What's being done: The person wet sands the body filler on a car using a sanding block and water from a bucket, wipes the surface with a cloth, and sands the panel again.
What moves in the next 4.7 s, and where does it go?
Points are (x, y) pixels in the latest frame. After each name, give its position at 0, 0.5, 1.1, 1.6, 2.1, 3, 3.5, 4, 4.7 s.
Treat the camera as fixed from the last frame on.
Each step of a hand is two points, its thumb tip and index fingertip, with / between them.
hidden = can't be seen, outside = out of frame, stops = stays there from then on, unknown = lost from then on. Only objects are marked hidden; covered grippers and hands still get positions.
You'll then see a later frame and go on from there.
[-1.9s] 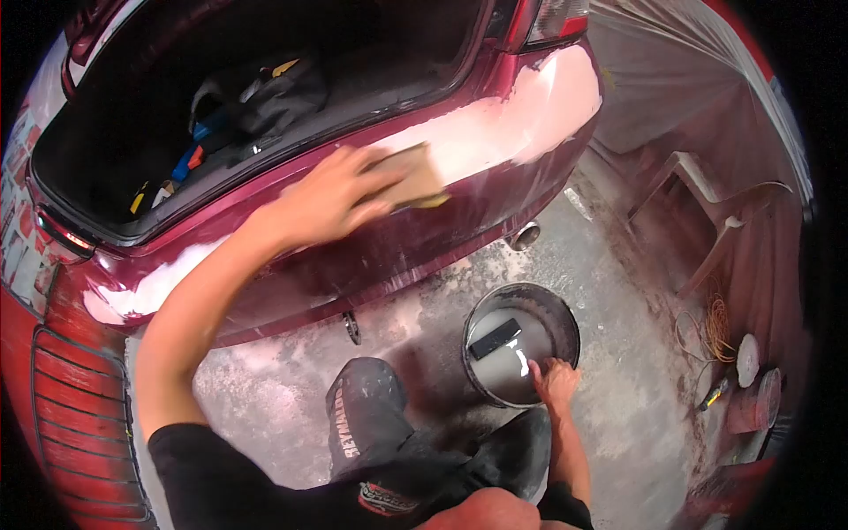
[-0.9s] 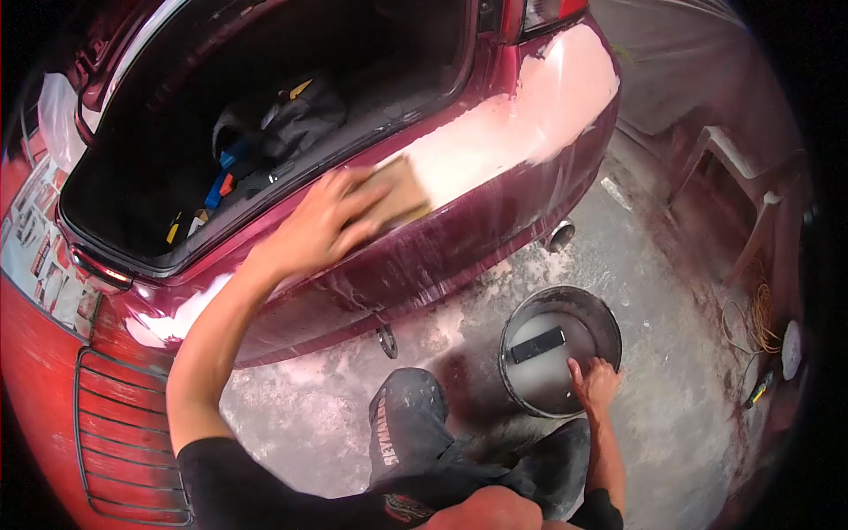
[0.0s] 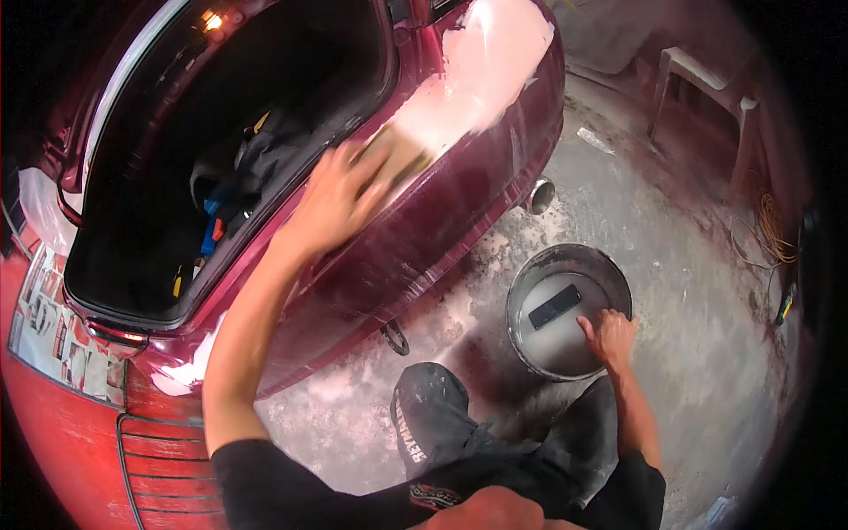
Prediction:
sanding block wrapped in brown sandpaper: (387, 163) (405, 130) (371, 186) (381, 156) (397, 132) (397, 130) (385, 150) (366, 182) (411, 140)
left hand: (382, 185)/(385, 147) (402, 156)/(400, 122) (381, 217)/(377, 177) (393, 176)/(386, 138) (407, 146)/(401, 115) (405, 156)/(401, 119) (389, 174)/(389, 135) (376, 206)/(377, 164) (402, 158)/(412, 122)

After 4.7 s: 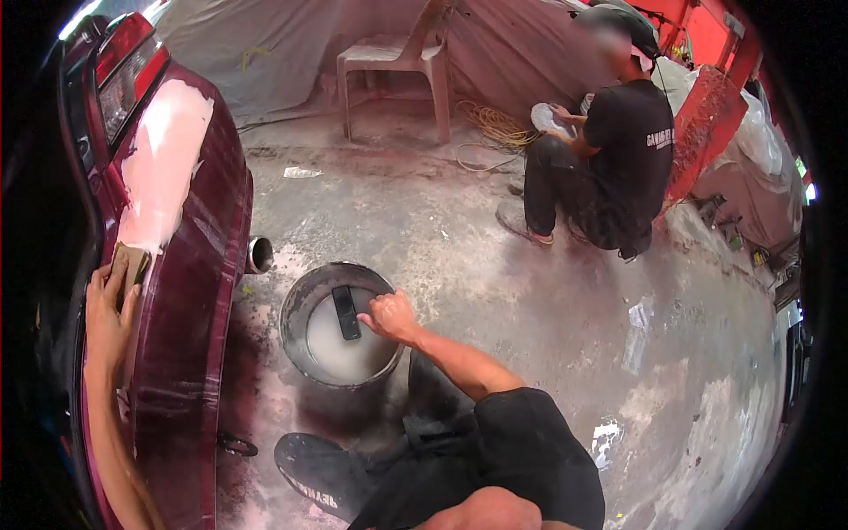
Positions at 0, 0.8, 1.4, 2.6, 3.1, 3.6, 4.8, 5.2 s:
sanding block wrapped in brown sandpaper: (126, 273) (117, 291) (112, 324) (103, 297) (105, 283) hidden (102, 374) (103, 337)
left hand: (127, 292)/(121, 257) (125, 304)/(112, 274) (125, 340)/(110, 307) (116, 309)/(97, 279) (107, 291)/(102, 266) (127, 272)/(118, 237) (120, 396)/(100, 358) (119, 355)/(103, 320)

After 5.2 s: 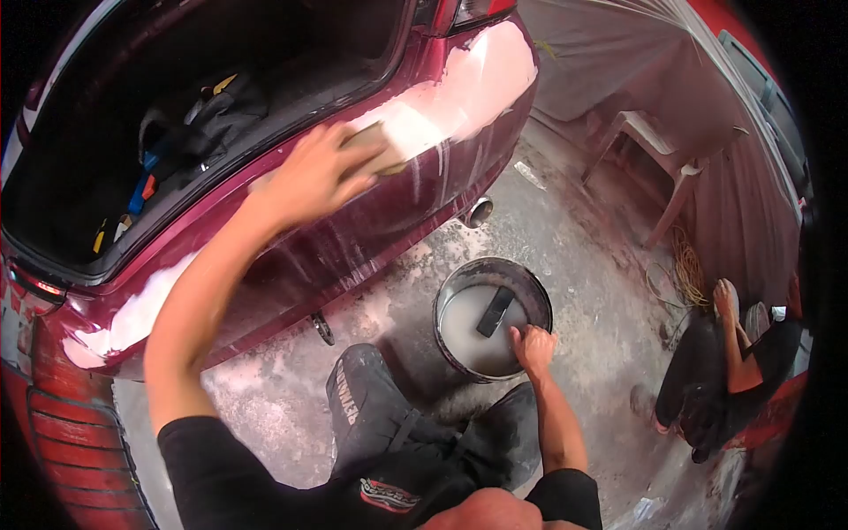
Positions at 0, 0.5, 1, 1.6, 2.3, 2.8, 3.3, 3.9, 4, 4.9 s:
sanding block wrapped in brown sandpaper: (366, 155) (359, 176) (351, 178) (401, 130) (329, 181) (286, 197) (304, 184) (394, 126) (389, 128) (390, 137)
left hand: (367, 181)/(379, 145) (346, 204)/(359, 170) (333, 196)/(355, 164) (384, 146)/(405, 117) (324, 216)/(331, 174) (300, 218)/(309, 173) (308, 209)/(319, 163) (400, 145)/(404, 112) (393, 150)/(400, 114) (389, 155)/(395, 123)

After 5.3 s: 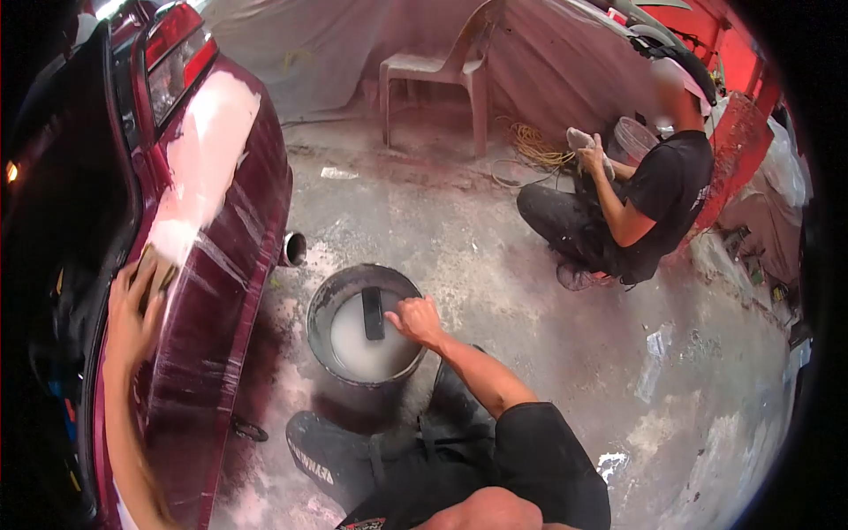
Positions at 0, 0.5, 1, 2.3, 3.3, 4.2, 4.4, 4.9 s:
sanding block wrapped in brown sandpaper: (152, 276) (151, 313) (148, 334) (142, 325) (136, 340) (140, 309) (145, 270) (156, 262)
left hand: (156, 299)/(150, 264) (165, 329)/(153, 291) (167, 356)/(152, 318) (157, 348)/(143, 310) (152, 358)/(134, 320) (151, 324)/(138, 289) (156, 287)/(145, 255) (166, 280)/(156, 248)

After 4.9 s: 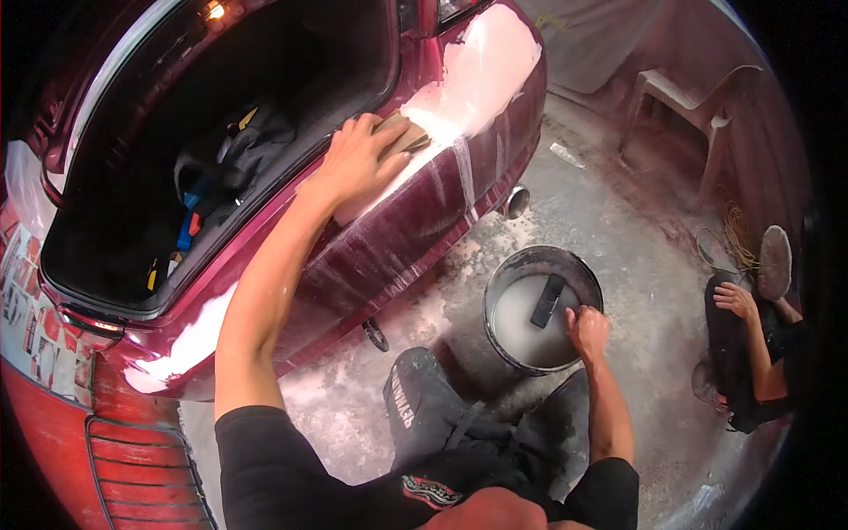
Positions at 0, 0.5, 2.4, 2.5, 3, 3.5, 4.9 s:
sanding block wrapped in brown sandpaper: (396, 138) (409, 137) hidden (338, 184) (344, 199) (349, 198) (338, 201)
left hand: (401, 160)/(402, 126) (414, 164)/(417, 129) (405, 184)/(405, 143) (339, 200)/(347, 166) (349, 224)/(351, 185) (363, 213)/(364, 175) (346, 224)/(350, 184)
right hand: (570, 312)/(580, 317) (570, 312)/(581, 317) (551, 309)/(558, 314) (551, 312)/(560, 319) (556, 309)/(568, 314) stops

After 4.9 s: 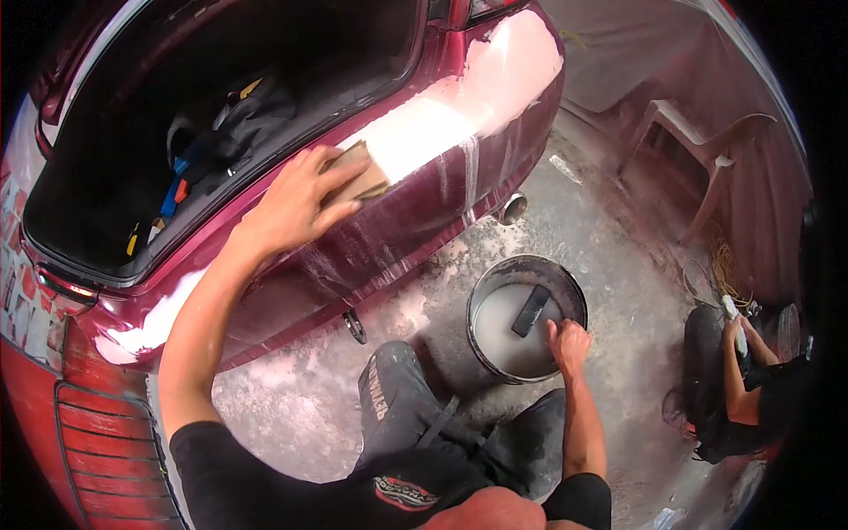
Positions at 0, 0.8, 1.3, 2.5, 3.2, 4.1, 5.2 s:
sanding block wrapped in brown sandpaper: (350, 176) (399, 141) (524, 277) (568, 348) (518, 327) (535, 351) (508, 287)
left hand: (354, 204)/(366, 159) (410, 167)/(412, 132) (527, 304)/(533, 268) (524, 332)/(506, 331) (430, 179)/(418, 121) (300, 271)/(318, 198) (297, 273)/(321, 198)
right hand: (550, 325)/(561, 330) (544, 332)/(557, 336) (538, 331)/(537, 309) (581, 343)/(581, 324) (512, 322)/(521, 296) (508, 355)/(513, 339) (489, 293)/(515, 271)

